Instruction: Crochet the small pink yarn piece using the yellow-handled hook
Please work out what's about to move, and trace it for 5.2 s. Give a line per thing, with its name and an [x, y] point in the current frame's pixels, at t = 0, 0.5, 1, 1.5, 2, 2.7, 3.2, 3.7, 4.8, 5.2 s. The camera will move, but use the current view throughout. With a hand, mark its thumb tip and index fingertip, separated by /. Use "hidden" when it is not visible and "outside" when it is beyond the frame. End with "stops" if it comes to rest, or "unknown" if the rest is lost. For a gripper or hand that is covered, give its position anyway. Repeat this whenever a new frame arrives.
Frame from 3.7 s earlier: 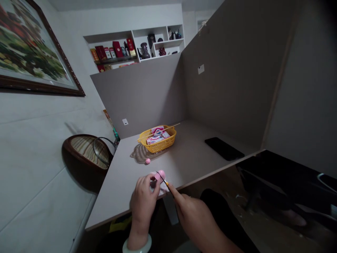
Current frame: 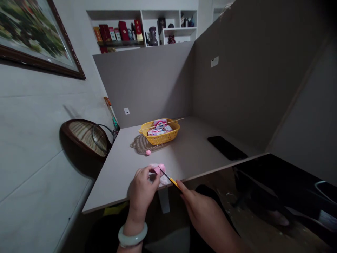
yellow-handled craft tool: [172, 181] [168, 177] [179, 176] [184, 176] [183, 180] [173, 185] [167, 183] [168, 183] [164, 177] [166, 175]
right hand: [190, 200]/[176, 183] [181, 192]/[171, 178] [190, 191]/[181, 179] [195, 192]/[186, 179] [196, 196]/[185, 182] [187, 202]/[175, 187] [183, 207]/[170, 186] [180, 201]/[169, 184] [173, 191]/[166, 179] [173, 188]/[165, 179]

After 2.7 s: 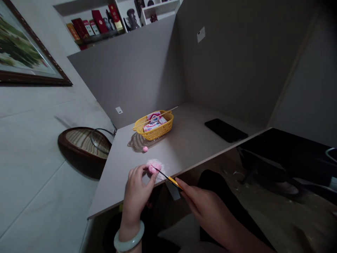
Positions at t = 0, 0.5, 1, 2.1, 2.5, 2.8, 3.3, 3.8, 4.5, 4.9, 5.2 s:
yellow-handled craft tool: [171, 179] [165, 178] [166, 178] [162, 172] [163, 171] [162, 172] [163, 172] [160, 171] [167, 177] [167, 177] [161, 172]
left hand: [155, 172]/[151, 169] [155, 172]/[152, 169] [156, 173]/[153, 168] [152, 167]/[149, 166] [152, 165]/[150, 165] [153, 164]/[150, 165] [153, 166]/[152, 166] stops
right hand: [186, 194]/[172, 181] [183, 199]/[169, 180] [180, 194]/[168, 179] [171, 185]/[164, 174] [171, 183]/[163, 174] [173, 187]/[165, 175] [174, 188]/[165, 175] [172, 185]/[164, 176] [176, 190]/[167, 178] [177, 190]/[168, 178] [169, 183]/[162, 172]

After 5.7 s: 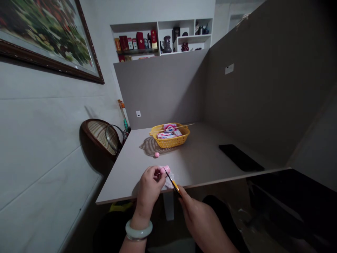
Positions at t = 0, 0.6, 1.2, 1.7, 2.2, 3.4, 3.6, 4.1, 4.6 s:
yellow-handled craft tool: [174, 184] [169, 178] [173, 183] [174, 185] [171, 181] [173, 182] [171, 178] [172, 180] [175, 185]

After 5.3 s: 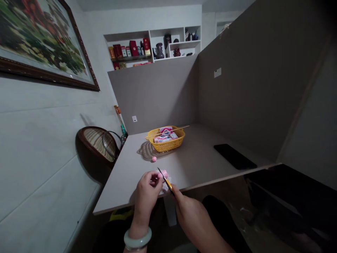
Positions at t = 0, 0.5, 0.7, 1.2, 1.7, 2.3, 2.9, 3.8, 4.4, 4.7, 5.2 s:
yellow-handled craft tool: [168, 183] [168, 183] [169, 187] [171, 187] [168, 182] [172, 190] [169, 183] [173, 190] stops
left hand: [161, 176]/[160, 176] [162, 176]/[160, 176] [162, 177]/[159, 176] [163, 176]/[160, 176] [163, 176]/[160, 175] [163, 176]/[160, 175] [162, 176]/[160, 175] [161, 178]/[159, 178] [164, 178]/[162, 178] [161, 177]/[162, 168] [164, 180]/[167, 171]
right hand: [180, 201]/[170, 186] [181, 202]/[170, 186] [183, 209]/[172, 189] [182, 205]/[173, 188] [182, 202]/[172, 186] [184, 206]/[173, 189] [181, 199]/[172, 187] [184, 206]/[174, 191] stops

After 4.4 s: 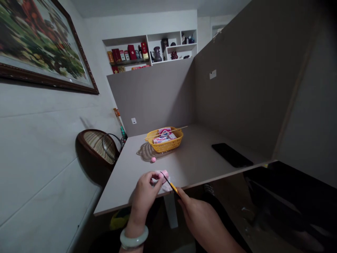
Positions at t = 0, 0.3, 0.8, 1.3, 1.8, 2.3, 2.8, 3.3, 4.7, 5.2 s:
left hand: [162, 176]/[161, 177] [160, 175]/[161, 168] [163, 179]/[166, 170] [162, 176]/[159, 173] [160, 175]/[158, 176] stops
right hand: [185, 202]/[175, 189] [183, 202]/[175, 189] [184, 204]/[175, 190] [181, 200]/[173, 188] [179, 205]/[172, 192] [179, 201]/[170, 188] [180, 204]/[172, 192] [178, 200]/[170, 189] stops

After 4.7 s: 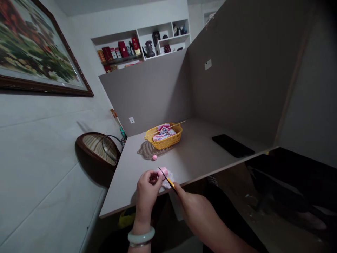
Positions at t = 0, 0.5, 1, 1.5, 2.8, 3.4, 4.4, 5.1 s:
yellow-handled craft tool: [170, 182] [171, 183] [170, 182] [174, 187] [175, 186] [173, 182] [176, 184] [176, 185]
left hand: [162, 174]/[160, 174] [162, 174]/[160, 174] [161, 174]/[159, 175] [161, 176]/[159, 176] [162, 175]/[160, 176] [162, 174]/[161, 175] [163, 175]/[160, 173] [163, 177]/[167, 168]
right hand: [183, 198]/[173, 185] [181, 196]/[172, 184] [181, 198]/[173, 185] [186, 203]/[176, 189] stops

